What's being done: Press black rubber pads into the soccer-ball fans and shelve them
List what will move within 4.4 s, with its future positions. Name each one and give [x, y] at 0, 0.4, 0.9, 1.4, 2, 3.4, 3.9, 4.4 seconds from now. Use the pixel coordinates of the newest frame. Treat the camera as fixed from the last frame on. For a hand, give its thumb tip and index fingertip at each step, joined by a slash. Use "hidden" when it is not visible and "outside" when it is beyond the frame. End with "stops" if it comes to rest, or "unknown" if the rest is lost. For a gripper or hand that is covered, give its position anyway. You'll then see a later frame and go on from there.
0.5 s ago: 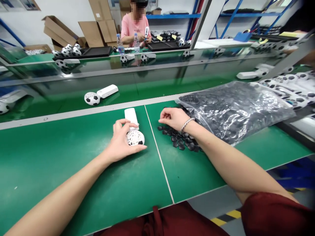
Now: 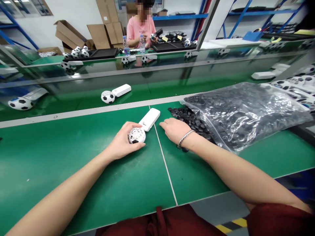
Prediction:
white soccer-ball handheld fan: [143, 128] [144, 130] [143, 131] [144, 132] [137, 128] [125, 85] stops
black rubber pad: [135, 141] [133, 143] [133, 144] [134, 144] [124, 139] hidden hidden hidden
black rubber pad: hidden [150, 134] [144, 141] [143, 141] [135, 136] hidden hidden hidden
left hand: [142, 143]/[141, 127] [139, 146]/[144, 131] [142, 145]/[145, 131] [144, 143]/[146, 132] [135, 142]/[137, 128] [120, 102]/[112, 94] [117, 99]/[110, 94] [117, 100]/[111, 94]
right hand: [165, 128]/[164, 129] [153, 133]/[152, 134] [146, 141]/[147, 142] [143, 140]/[148, 140] [145, 136]/[151, 137] [169, 125]/[168, 126] [167, 125]/[162, 127] [156, 131]/[151, 132]

